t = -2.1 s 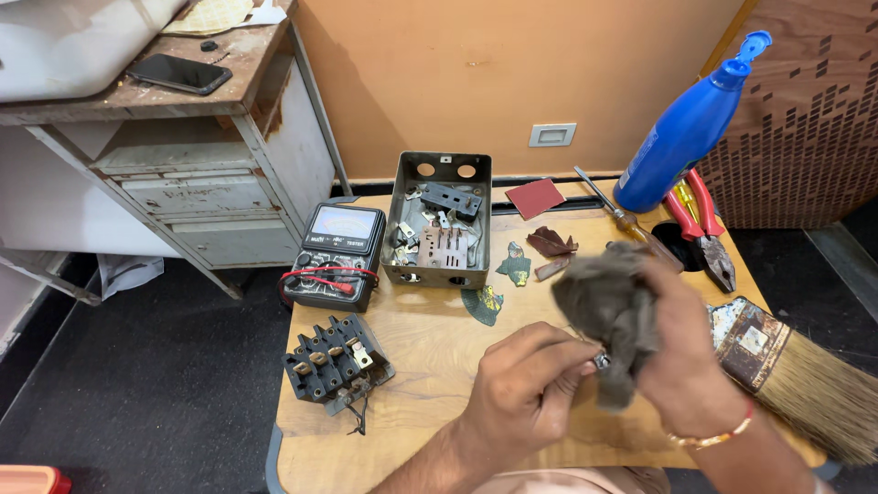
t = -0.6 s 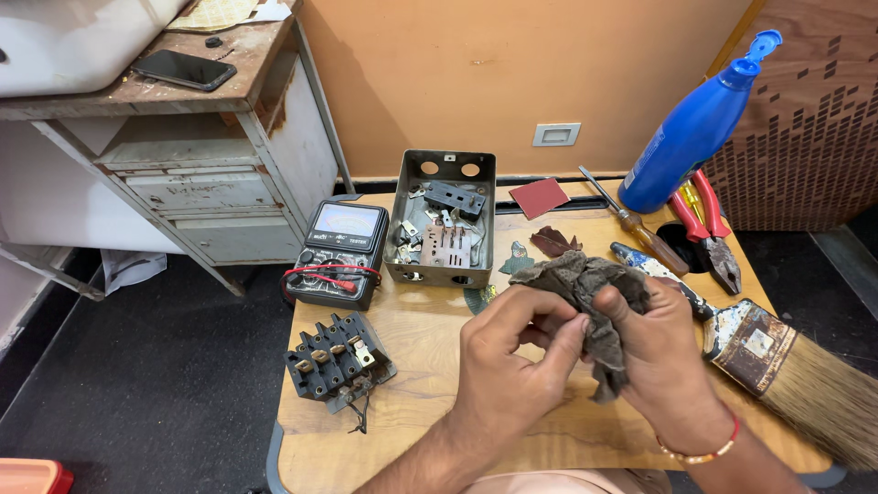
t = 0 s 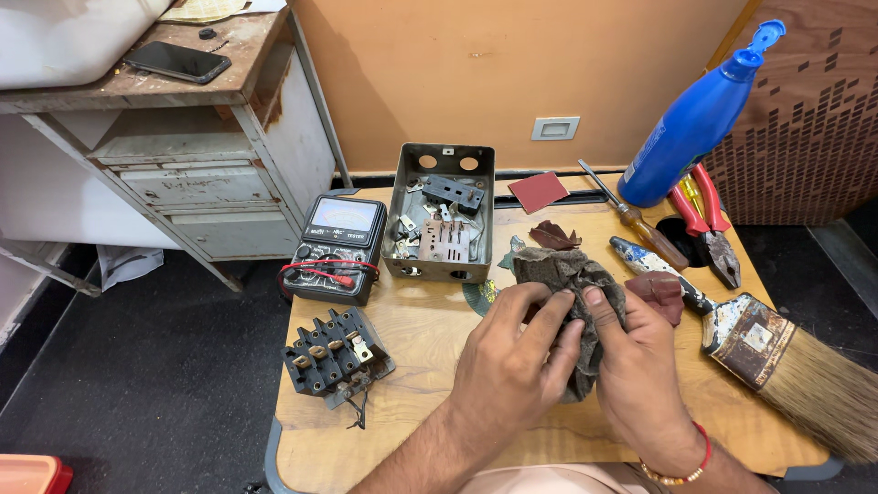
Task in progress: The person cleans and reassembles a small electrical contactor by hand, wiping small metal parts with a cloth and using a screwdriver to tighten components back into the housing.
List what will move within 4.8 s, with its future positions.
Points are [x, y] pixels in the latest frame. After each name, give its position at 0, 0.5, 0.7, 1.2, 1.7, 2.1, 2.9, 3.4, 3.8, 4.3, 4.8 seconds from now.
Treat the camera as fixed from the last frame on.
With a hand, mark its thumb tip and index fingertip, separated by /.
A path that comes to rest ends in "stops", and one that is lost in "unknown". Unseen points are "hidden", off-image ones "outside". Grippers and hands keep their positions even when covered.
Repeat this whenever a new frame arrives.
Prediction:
grey cloth rag: [573, 299] [581, 320] [574, 325] [582, 329] [611, 305] [565, 319] [611, 324] [554, 328] [566, 337] [590, 318] [543, 303]
small metal screw: hidden [572, 321] [565, 318] [550, 312] [536, 306] [537, 312] [540, 324] [543, 330] [545, 334] [548, 339] [599, 402]
left hand: [576, 330]/[566, 294] [578, 327]/[562, 308] [576, 338]/[576, 310] [567, 338]/[560, 315] [521, 304]/[536, 296] [550, 332]/[559, 325] [535, 338]/[528, 327] [537, 335]/[544, 331] [553, 372]/[549, 354] [532, 343]/[536, 341] [583, 409]/[581, 396]
right hand: [596, 296]/[572, 295] [597, 316]/[577, 303] [590, 309]/[567, 305] [596, 312]/[571, 309] [607, 317]/[616, 291] [566, 326]/[570, 310] [642, 290]/[614, 297] [560, 352]/[572, 338] [566, 331]/[558, 329] [611, 326]/[607, 290] [558, 266]/[540, 261]

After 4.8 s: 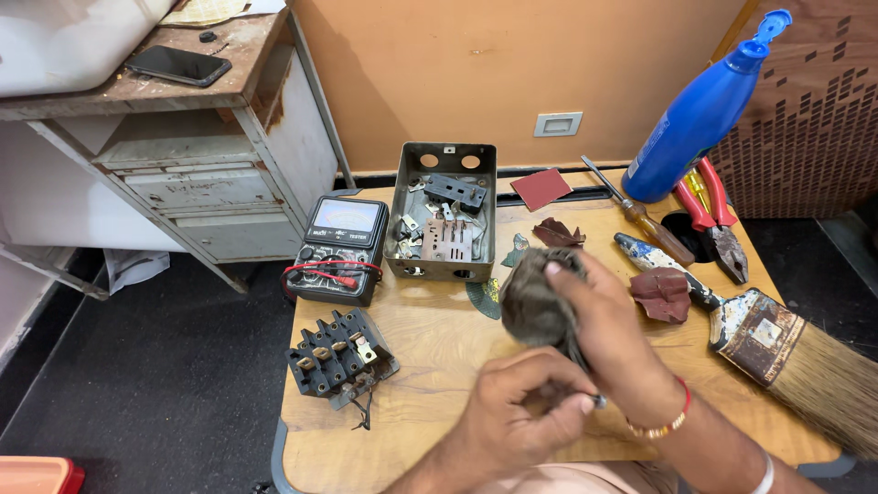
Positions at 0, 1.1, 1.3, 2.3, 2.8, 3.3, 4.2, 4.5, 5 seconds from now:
grey cloth rag: [540, 302] [592, 305] [541, 335] [563, 345] [557, 348] [569, 354] [559, 390] [573, 394] [601, 318]
small metal screw: [598, 401] [550, 341] [550, 341] [549, 339] hidden hidden hidden hidden [505, 329]
left hand: [582, 408]/[580, 394] [536, 347]/[543, 344] [543, 346]/[545, 342] [543, 346]/[541, 345] [551, 362]/[551, 365] [544, 362]/[542, 349] [544, 380]/[550, 364] [542, 371]/[543, 359] [494, 342]/[502, 330]
right hand: [555, 264]/[537, 259] [618, 287]/[588, 271] [557, 344]/[550, 316] [572, 343]/[565, 310] [564, 365]/[570, 321] [567, 354]/[563, 333] [565, 341]/[579, 370] [575, 319]/[557, 355] [598, 333]/[608, 298]

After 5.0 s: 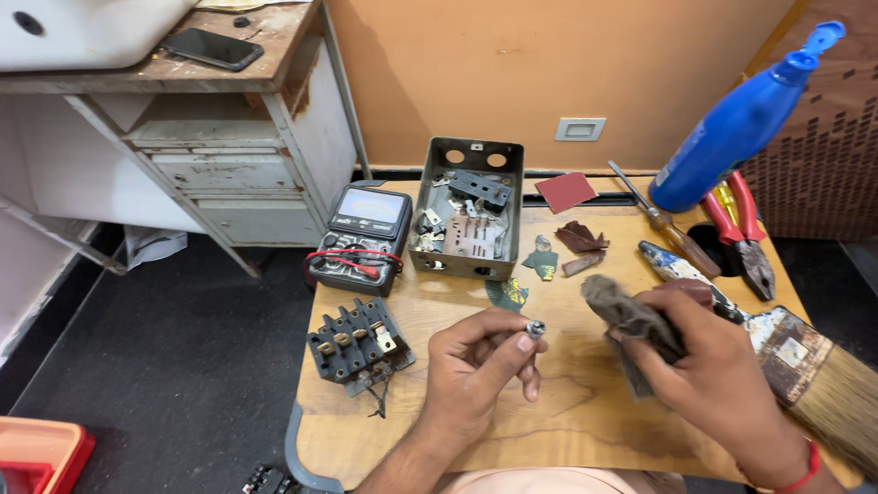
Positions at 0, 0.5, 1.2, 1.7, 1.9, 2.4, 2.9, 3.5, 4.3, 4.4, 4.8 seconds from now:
grey cloth rag: [631, 327] [573, 290] stops
small metal screw: [535, 329] [533, 337] [519, 358] [517, 344] [528, 337] [534, 327] [525, 327] [504, 317] [496, 304] stops
black contactor block: [358, 344] [358, 344] [358, 344] [382, 333] [422, 336] [472, 317] [476, 316] [477, 310] [470, 300] stops
left hand: [523, 342]/[532, 330] [525, 351]/[528, 338] [494, 430]/[479, 362] [400, 367]/[366, 296] [440, 370]/[413, 302] [496, 348]/[484, 298] [496, 343]/[489, 310] [493, 337]/[483, 311] [492, 333]/[466, 287] [492, 334]/[470, 289] [492, 333]/[471, 292]
right hand: [627, 341]/[640, 306] [560, 367]/[558, 330] [539, 365]/[535, 339] [538, 355]/[540, 340] [549, 348]/[546, 328] [549, 340]/[548, 321] [539, 340]/[540, 323] [519, 329]/[521, 313] [520, 313]/[515, 302] [520, 312]/[514, 301] [512, 319]/[505, 303]

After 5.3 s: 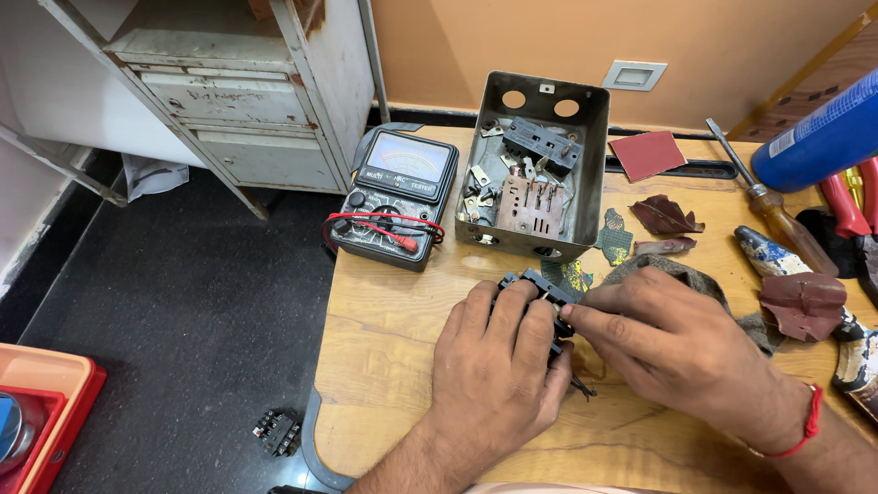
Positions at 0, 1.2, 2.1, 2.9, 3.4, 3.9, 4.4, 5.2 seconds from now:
black contactor block: [543, 310] [544, 316] [537, 320] [547, 338] [547, 338] [546, 350] [555, 353] [559, 350]
amber-handled screwdriver: [764, 200] [764, 200] [764, 200] [743, 215] [847, 191] [739, 278] [728, 336] [736, 342]
left hand: [563, 353]/[546, 305] [565, 352]/[545, 302] [566, 358]/[575, 324] [575, 380]/[575, 330] [575, 378]/[565, 328] [579, 388]/[569, 331] [584, 390]/[576, 332] [583, 384]/[577, 338]
right hand: [592, 333]/[576, 310] [592, 334]/[575, 316] [678, 310]/[654, 279] [774, 253]/[783, 232] outside [869, 239]/outside [814, 320]/outside [739, 309]/outside

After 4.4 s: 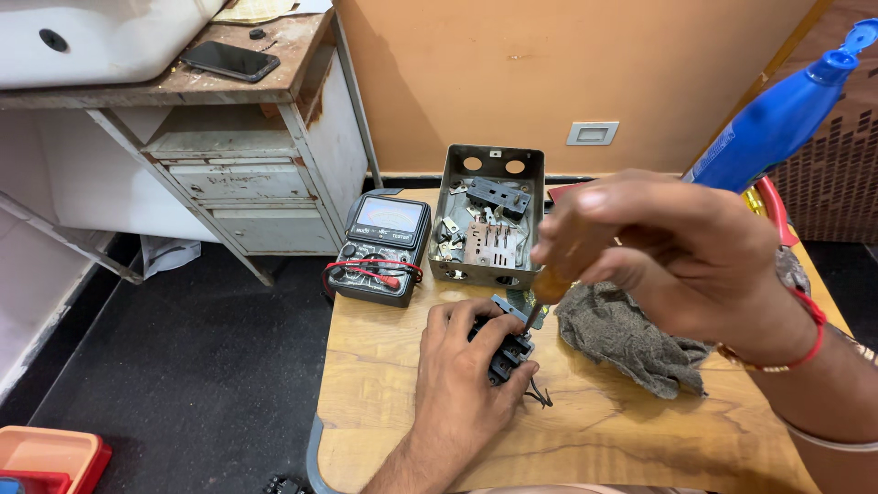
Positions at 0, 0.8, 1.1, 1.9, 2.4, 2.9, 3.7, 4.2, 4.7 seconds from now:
amber-handled screwdriver: [553, 283] [549, 283] [562, 294] [558, 283] [555, 272] [545, 266] [551, 258] [562, 252] [547, 257]
left hand: [528, 370]/[516, 322] [527, 365]/[516, 327] [530, 367]/[517, 326] [529, 364]/[519, 324] [529, 366]/[518, 327] [523, 355]/[512, 314] [526, 351]/[514, 311] [547, 361]/[523, 309] outside/[862, 162]
right hand: [593, 267]/[587, 194] [542, 261]/[552, 183] [542, 260]/[553, 203] [521, 243]/[528, 175] [537, 237]/[541, 165] [524, 254]/[546, 180] [521, 225]/[550, 149] [524, 237]/[551, 142] [547, 243]/[571, 129]

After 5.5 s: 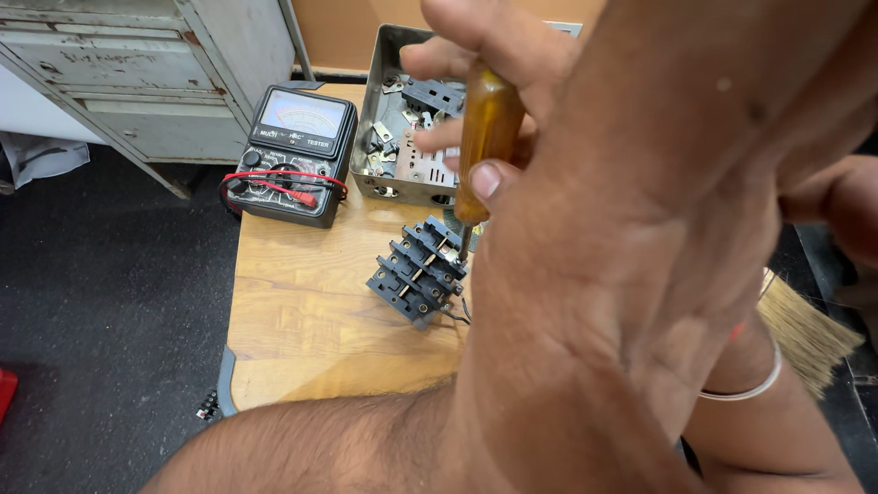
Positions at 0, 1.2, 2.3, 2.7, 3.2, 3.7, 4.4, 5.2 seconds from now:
small metal screw: [461, 265] [446, 288] [449, 320] [451, 316] [442, 333] [454, 313] hidden hidden
black contactor block: [418, 272] [434, 288] [445, 294] stops
amber-handled screwdriver: [475, 199] [493, 199] [495, 220] [506, 212] [492, 229] [508, 233] [483, 238] [493, 250]
left hand: outside [468, 324]/[426, 222] [464, 319]/[435, 227] [466, 319]/[434, 229] [467, 323]/[438, 232] [466, 318]/[438, 227] [463, 316]/[430, 229] [469, 312]/[429, 227]
right hand: [489, 227]/[534, 65] [478, 175]/[497, 48] [478, 177]/[503, 51] [483, 162]/[504, 28] [501, 191]/[429, 51] [455, 158]/[569, 113] [522, 10]/[510, 173] [641, 21]/[545, 183]

